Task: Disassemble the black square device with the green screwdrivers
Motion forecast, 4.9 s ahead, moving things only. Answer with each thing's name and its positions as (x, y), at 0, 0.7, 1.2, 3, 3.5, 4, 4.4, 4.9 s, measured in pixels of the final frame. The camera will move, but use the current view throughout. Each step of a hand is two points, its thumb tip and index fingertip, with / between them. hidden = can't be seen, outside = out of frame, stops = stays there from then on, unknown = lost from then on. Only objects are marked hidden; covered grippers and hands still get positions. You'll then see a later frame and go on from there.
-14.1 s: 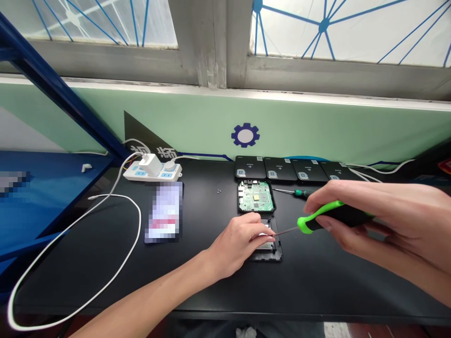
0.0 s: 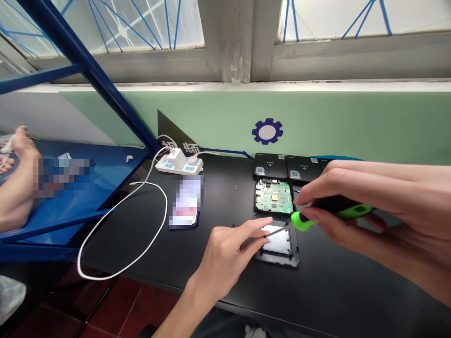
green and black screwdriver: (324, 212) (291, 215) (292, 211) (285, 212) (283, 212) (283, 210) (283, 209) (285, 213)
left hand: (266, 239)/(273, 222) (263, 225)/(271, 215) (260, 245)/(259, 229) (263, 250)/(262, 232) (263, 247)/(260, 241) stops
right hand: (315, 209)/(314, 211) (290, 216)/(292, 225) (288, 210)/(290, 218) (280, 210)/(282, 210) (279, 210)/(277, 210) unknown

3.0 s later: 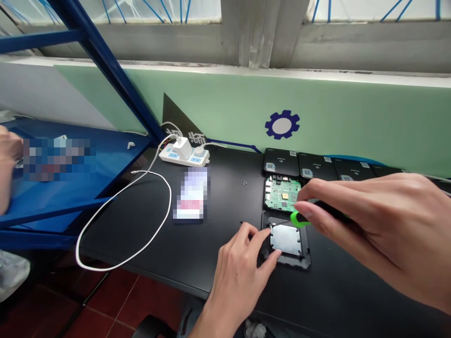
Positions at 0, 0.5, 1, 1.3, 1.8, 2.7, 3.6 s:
left hand: (271, 250)/(271, 232) (274, 247)/(270, 240) stops

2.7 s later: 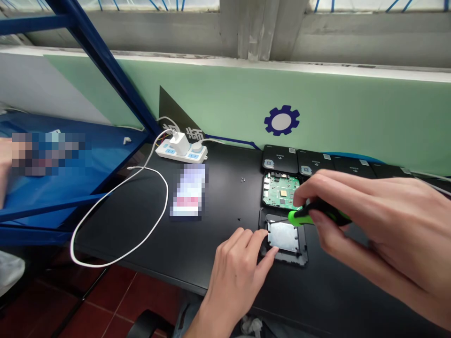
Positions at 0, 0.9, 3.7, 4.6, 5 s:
green and black screwdriver: (311, 214) (307, 212) hidden (380, 226) (328, 232)
tiny black screw: (239, 219) (239, 219) (260, 235) hidden hidden
left hand: (270, 245)/(267, 237) (271, 243)/(267, 238) (268, 239)/(254, 232) (274, 248)/(272, 222) (265, 241)/(268, 222)

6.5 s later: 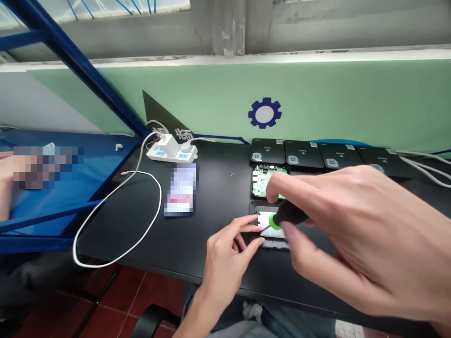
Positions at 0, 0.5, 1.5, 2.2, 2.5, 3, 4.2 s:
green and black screwdriver: (285, 215) (286, 228) (287, 223) stops
left hand: (254, 238)/(259, 219) (256, 239)/(259, 219) (254, 239)/(263, 233) (259, 238)/(265, 233) (258, 238)/(264, 235) (258, 239)/(261, 232) (254, 240)/(260, 238)
right hand: (278, 220)/(300, 232) (274, 229)/(305, 245) (273, 227)/(291, 229) (281, 232)/(300, 233) (278, 227)/(307, 236) (277, 230)/(305, 236) (270, 229)/(305, 236)

